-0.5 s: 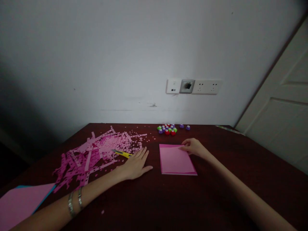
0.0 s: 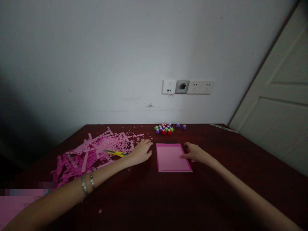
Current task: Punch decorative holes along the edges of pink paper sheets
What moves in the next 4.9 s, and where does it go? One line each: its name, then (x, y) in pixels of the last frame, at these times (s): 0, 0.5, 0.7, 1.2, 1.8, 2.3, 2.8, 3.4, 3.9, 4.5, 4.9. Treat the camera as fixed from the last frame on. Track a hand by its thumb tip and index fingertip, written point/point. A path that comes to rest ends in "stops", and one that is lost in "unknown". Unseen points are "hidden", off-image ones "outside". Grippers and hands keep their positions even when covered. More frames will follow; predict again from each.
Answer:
light pink paper sheet: (172, 158) (173, 157) (173, 158) (173, 158) (174, 152) (173, 145) (173, 143) (171, 151) (170, 157) stops
magenta paper stack: (173, 159) (175, 158) (175, 159) (176, 159) (176, 151) (174, 141) (175, 139) (171, 147) (170, 154) stops
left hand: (151, 151)/(153, 144) (168, 149)/(163, 144) (170, 149)/(160, 146) (167, 148)/(160, 144) (167, 142)/(163, 140) (166, 142)/(165, 138) (164, 142)/(163, 135) (161, 149)/(161, 143) (160, 157)/(157, 145) unknown
right hand: (181, 156)/(183, 145) (181, 159)/(183, 152) (181, 159)/(182, 152) (181, 160)/(181, 152) (182, 151)/(181, 146) (180, 146)/(180, 141) (179, 143)/(179, 138) (180, 150)/(179, 144) (178, 155)/(177, 152) (184, 142)/(186, 146) (182, 141)/(183, 142)

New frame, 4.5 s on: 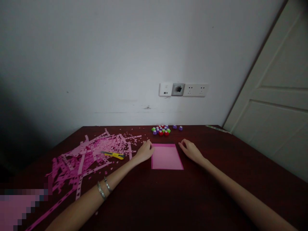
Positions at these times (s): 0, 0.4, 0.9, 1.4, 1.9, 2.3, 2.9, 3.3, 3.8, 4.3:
right hand: (180, 143)/(182, 147) (178, 142)/(180, 144) (179, 142)/(181, 144) (179, 142)/(181, 144) (179, 142)/(181, 144) (179, 142)/(181, 144) (179, 142)/(181, 144) (179, 142)/(180, 144) (175, 138)/(176, 141) (165, 131)/(164, 133)

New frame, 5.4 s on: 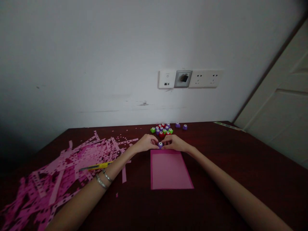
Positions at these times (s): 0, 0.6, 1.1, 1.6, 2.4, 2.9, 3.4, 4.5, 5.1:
left hand: (159, 148)/(159, 145) (158, 151)/(159, 147) (158, 151)/(158, 148) (152, 156)/(151, 155) (154, 159)/(154, 156) (154, 159)/(153, 156) (154, 158)/(153, 158) (154, 154)/(152, 158) (156, 154)/(152, 157)
right hand: (163, 148)/(160, 145) (162, 151)/(160, 148) (163, 154)/(159, 147) (171, 152)/(170, 151) (171, 156)/(171, 155) (173, 156)/(171, 155) (173, 155)/(171, 154) (172, 153)/(171, 156) (172, 153)/(171, 155)

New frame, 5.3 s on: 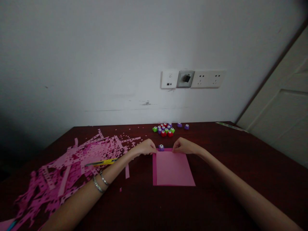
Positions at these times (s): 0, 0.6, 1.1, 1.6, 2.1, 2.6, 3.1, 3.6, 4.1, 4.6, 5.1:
light pink paper sheet: (174, 168) (174, 168) (175, 168) (175, 167) (175, 167) (176, 167) (176, 166) (175, 164) stops
left hand: (158, 152)/(155, 155) (158, 151)/(154, 155) (159, 151)/(154, 155) (158, 151)/(154, 155) (158, 151)/(155, 155) (158, 151)/(155, 155) (158, 150)/(156, 153) (157, 147)/(157, 148) (157, 148)/(161, 146) stops

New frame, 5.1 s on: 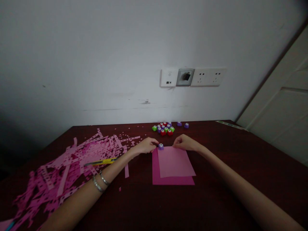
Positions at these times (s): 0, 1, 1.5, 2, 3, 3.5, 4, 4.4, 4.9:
left hand: (156, 148)/(161, 146) (156, 145)/(158, 143) (163, 143)/(156, 147) (162, 146)/(156, 148) unknown
right hand: (174, 146)/(174, 148) (174, 145)/(176, 147) (165, 141)/(172, 147) (160, 145)/(167, 149) (157, 146)/(166, 148) (157, 147)/(167, 148) (158, 147)/(167, 150) (158, 145)/(167, 149) (163, 145)/(171, 147)

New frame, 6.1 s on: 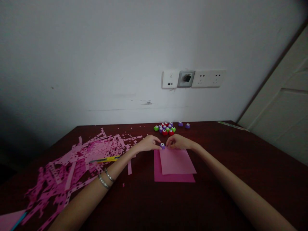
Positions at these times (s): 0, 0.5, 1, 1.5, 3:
small purple craft punch: (163, 146) (162, 146) (161, 144) (162, 139) (199, 144)
left hand: (163, 149)/(162, 145) (164, 149)/(163, 148) (163, 146)/(163, 145) (164, 141)/(164, 142) (157, 138)/(158, 139)
right hand: (170, 148)/(167, 148) (168, 148)/(167, 149) (169, 149)/(168, 150) (164, 142)/(162, 140) (201, 147)/(199, 143)

